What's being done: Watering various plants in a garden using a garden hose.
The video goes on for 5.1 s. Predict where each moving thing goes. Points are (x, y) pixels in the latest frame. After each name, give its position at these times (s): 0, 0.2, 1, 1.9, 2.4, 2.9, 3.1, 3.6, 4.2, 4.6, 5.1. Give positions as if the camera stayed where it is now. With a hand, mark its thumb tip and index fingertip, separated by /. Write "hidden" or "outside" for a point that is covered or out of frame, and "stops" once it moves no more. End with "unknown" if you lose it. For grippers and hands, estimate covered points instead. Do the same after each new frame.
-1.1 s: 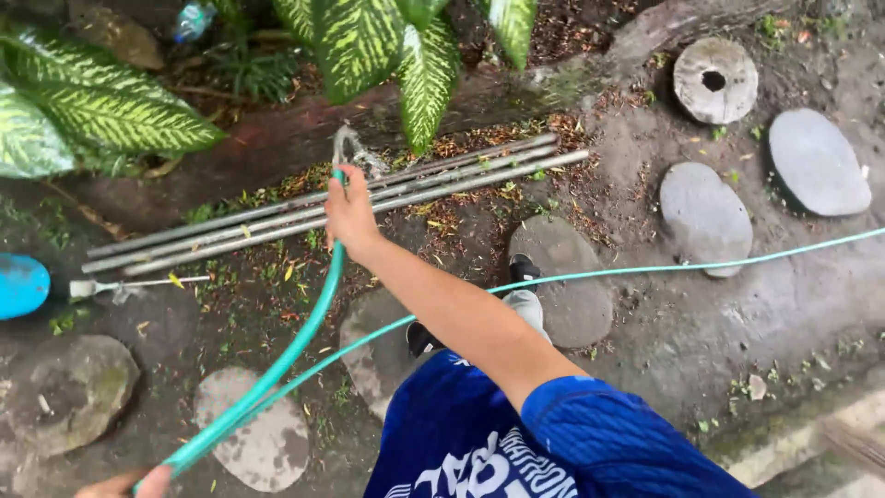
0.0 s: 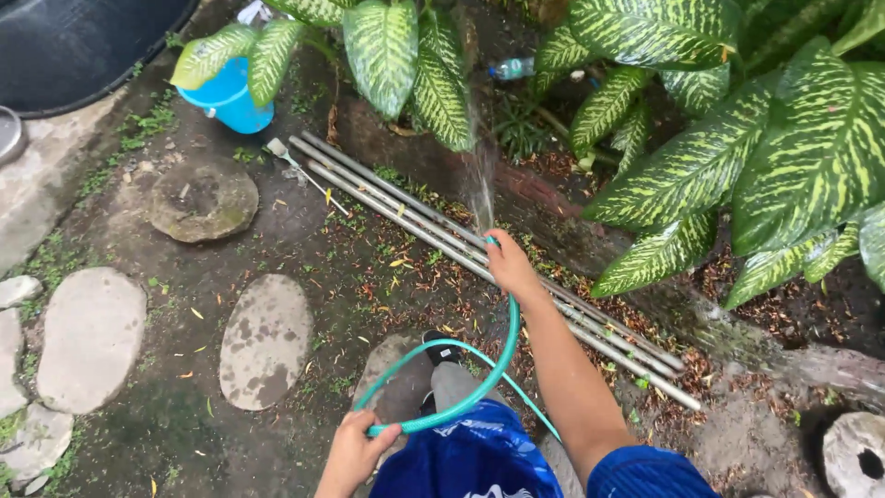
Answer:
green garden hose: (494, 378) (496, 352) (452, 237) (379, 158) (341, 207) (484, 442) (486, 442) (346, 214) (489, 440) stops
left hand: (397, 425)/(373, 438) (403, 396)/(373, 398) (409, 274)/(400, 281) (374, 168)/(381, 151) (380, 88)/(386, 129) (372, 122)/(370, 148) (364, 132)/(369, 157) (385, 129)/(382, 145) (368, 132)/(381, 151) (370, 138)/(381, 158) (379, 142)/(387, 164)
right hand: (494, 242)/(486, 236) (562, 248)/(565, 235) (538, 160)/(517, 153) (384, 190)/(406, 188) (323, 235)/(322, 243) (295, 248)/(294, 261) (299, 258)/(292, 258) (316, 255)/(312, 264) (320, 271)/(314, 281) (326, 261)/(318, 269) (335, 256)/(326, 260)

